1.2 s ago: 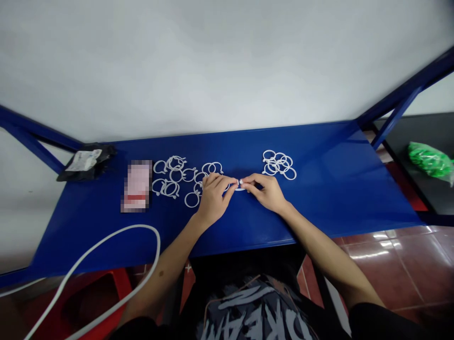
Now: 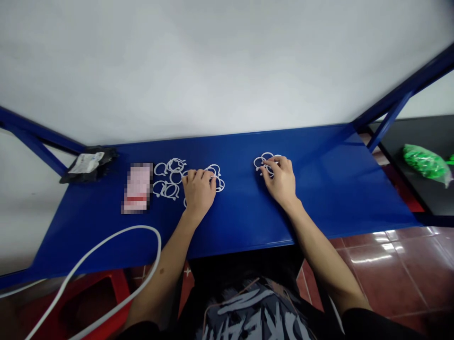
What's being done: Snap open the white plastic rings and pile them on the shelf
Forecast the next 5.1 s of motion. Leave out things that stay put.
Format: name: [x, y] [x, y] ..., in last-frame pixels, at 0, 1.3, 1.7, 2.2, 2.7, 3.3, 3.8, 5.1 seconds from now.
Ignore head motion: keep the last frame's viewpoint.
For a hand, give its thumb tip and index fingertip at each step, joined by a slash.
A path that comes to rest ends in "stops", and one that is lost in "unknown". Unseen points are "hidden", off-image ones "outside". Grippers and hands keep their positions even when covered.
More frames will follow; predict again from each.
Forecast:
white plastic ring: [219, 185] [234, 186] [236, 190] [269, 166] hidden hidden hidden hidden
white plastic ring: hidden hidden hidden [221, 185] [232, 183] [238, 183] [240, 185] hidden
white plastic ring: [214, 171] [214, 171] [214, 171] [214, 171] [214, 171] [214, 171] [214, 171] [239, 182]
left hand: [215, 176]/[215, 176] [240, 191]/[237, 176] [243, 194]/[237, 185] [230, 187]/[223, 180] [234, 187]/[233, 190] [230, 185]/[232, 188] [230, 184]/[234, 177] [233, 185]/[235, 186]
right hand: [264, 167]/[263, 162] [245, 185]/[234, 183] [245, 186]/[242, 188] [267, 164]/[266, 162] [251, 177]/[248, 170] [246, 179]/[241, 177] [246, 179]/[245, 180] [244, 182]/[240, 178]

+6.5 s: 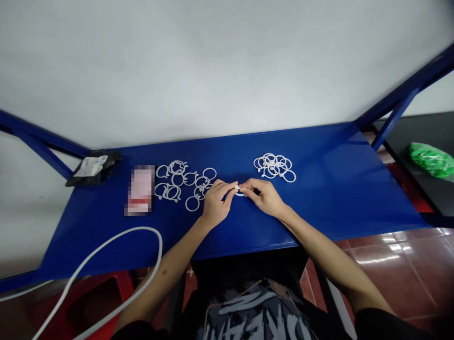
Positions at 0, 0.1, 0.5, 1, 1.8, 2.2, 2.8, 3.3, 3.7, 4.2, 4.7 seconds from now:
white plastic ring: [240, 191] [240, 191] [258, 174] hidden hidden hidden hidden hidden hidden hidden hidden
white plastic ring: [209, 174] [209, 174] [211, 174] [216, 173] [238, 184] [237, 190] [238, 194] [242, 184] [277, 162] hidden hidden
white plastic ring: [202, 182] [202, 182] [202, 182] [202, 182] [202, 182] [202, 182] [202, 182] [210, 182] [217, 181] [226, 181] [237, 181]
left hand: [236, 188]/[241, 185] [236, 189]/[241, 186] [222, 179]/[220, 170] [219, 179]/[220, 178] [232, 184]/[233, 181] [234, 187]/[236, 186] [234, 190]/[236, 196] [231, 184]/[231, 180] [217, 181]/[218, 179] [230, 184]/[232, 181] [233, 188]/[239, 186]
right hand: [241, 189]/[242, 193] [242, 190]/[241, 194] [259, 171]/[257, 167] [272, 163]/[271, 159] [245, 185]/[244, 180] [241, 188]/[240, 187] [242, 193]/[239, 196] [245, 182]/[244, 182] [273, 158]/[275, 158] [255, 176]/[251, 170] [243, 189]/[239, 188]

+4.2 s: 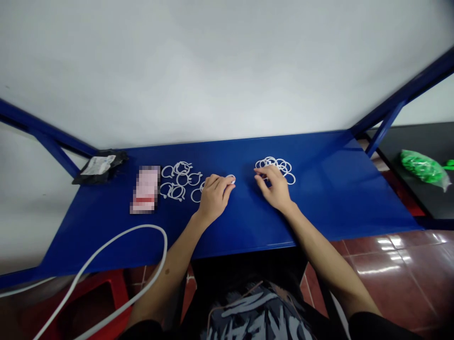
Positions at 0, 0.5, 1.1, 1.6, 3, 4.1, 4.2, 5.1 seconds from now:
white plastic ring: [230, 180] [241, 180] [236, 184] [239, 190] [280, 165] hidden hidden hidden
white plastic ring: [204, 187] [204, 187] [204, 187] [204, 187] hidden [225, 192] [228, 192] [238, 192]
left hand: [233, 184]/[235, 181] [236, 188]/[242, 186] [231, 182]/[233, 180] [236, 187]/[239, 186] [226, 187]/[229, 181] [224, 188]/[228, 185] [227, 187]/[230, 185] [236, 190]/[238, 196]
right hand: [257, 177]/[253, 171] [246, 189]/[242, 188] [245, 192]/[239, 188] [243, 188]/[242, 189] [278, 159]/[277, 161] [237, 196]/[239, 193] [235, 198]/[236, 193] [245, 194]/[239, 196]

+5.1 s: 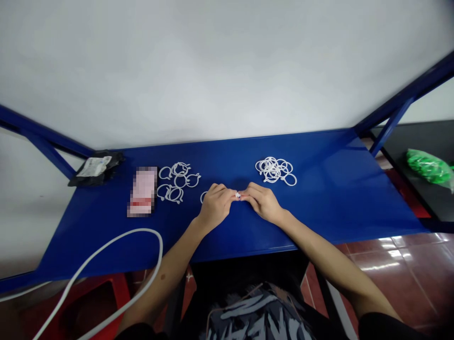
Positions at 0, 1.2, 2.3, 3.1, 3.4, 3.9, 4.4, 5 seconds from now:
white plastic ring: [238, 195] [283, 167] hidden hidden hidden hidden hidden hidden
white plastic ring: hidden [228, 190] [239, 191] [242, 200] [262, 175] hidden hidden hidden
white plastic ring: [205, 197] [205, 197] [205, 197] [205, 197] [210, 199] [217, 201] [238, 188] [240, 192]
left hand: [235, 193]/[237, 198] [222, 185]/[223, 190] [236, 189]/[236, 188] [239, 192]/[236, 197] [220, 188]/[228, 187] [216, 194]/[216, 197] [231, 185]/[232, 185] [238, 192]/[240, 194]
right hand: [244, 197]/[239, 198] [280, 163]/[281, 161] [243, 190]/[242, 189] [242, 194]/[239, 196] [269, 171]/[265, 171] [291, 160]/[291, 158] [243, 192]/[241, 191] [244, 193]/[241, 193]

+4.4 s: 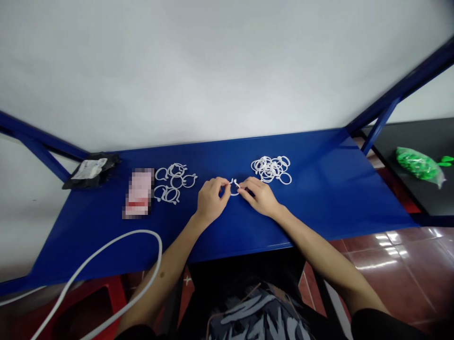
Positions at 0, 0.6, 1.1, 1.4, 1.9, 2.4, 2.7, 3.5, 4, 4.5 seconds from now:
white plastic ring: [234, 187] [236, 191] [242, 178] [283, 156] [276, 156] [276, 156] [276, 156] [276, 156] hidden hidden
white plastic ring: [189, 180] [189, 180] [189, 180] [197, 180] [211, 179] [232, 190] [233, 192] [243, 175] [277, 159] hidden
white plastic ring: [177, 181] [177, 181] [177, 181] [177, 181] [177, 181] [177, 181] [177, 181] [208, 182] [226, 183] [232, 188]
left hand: [228, 185]/[228, 185] [234, 191]/[236, 193] [229, 187]/[231, 181] [203, 180]/[197, 173] [212, 182]/[215, 176] [230, 190]/[232, 186] [231, 190]/[233, 190] [232, 190]/[234, 181] [227, 188]/[228, 190] [232, 189]/[233, 189]
right hand: [239, 191]/[238, 190] [240, 192]/[237, 193] [246, 185]/[243, 184] [283, 158]/[281, 156] [260, 173]/[257, 169] [239, 191]/[235, 190] [238, 192]/[235, 193] [249, 181]/[244, 179] [277, 162]/[275, 156] [241, 188]/[237, 184]

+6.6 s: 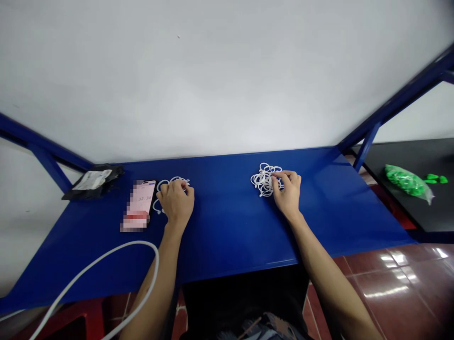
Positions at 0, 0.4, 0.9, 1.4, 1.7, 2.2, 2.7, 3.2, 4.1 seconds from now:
white plastic ring: [183, 183] [201, 186] [217, 190] [211, 187] [218, 192] [233, 205] [234, 212] [281, 178] hidden
white plastic ring: hidden hidden [181, 186] [181, 186] [181, 186] [181, 186] [181, 186] [180, 184] [233, 198]
left hand: [186, 186]/[185, 184] [204, 189]/[206, 187] [217, 194]/[220, 196] [213, 191]/[217, 188] [222, 193]/[225, 190] [233, 199]/[232, 199] [233, 204]/[238, 206] [193, 188]/[190, 184] [234, 207]/[237, 209]
right hand: [274, 178]/[272, 174] [261, 187]/[258, 183] [251, 194]/[246, 193] [251, 192]/[248, 192] [247, 195]/[243, 194] [238, 202]/[238, 201] [238, 207]/[237, 210] [279, 174]/[279, 174] [238, 201]/[236, 201]

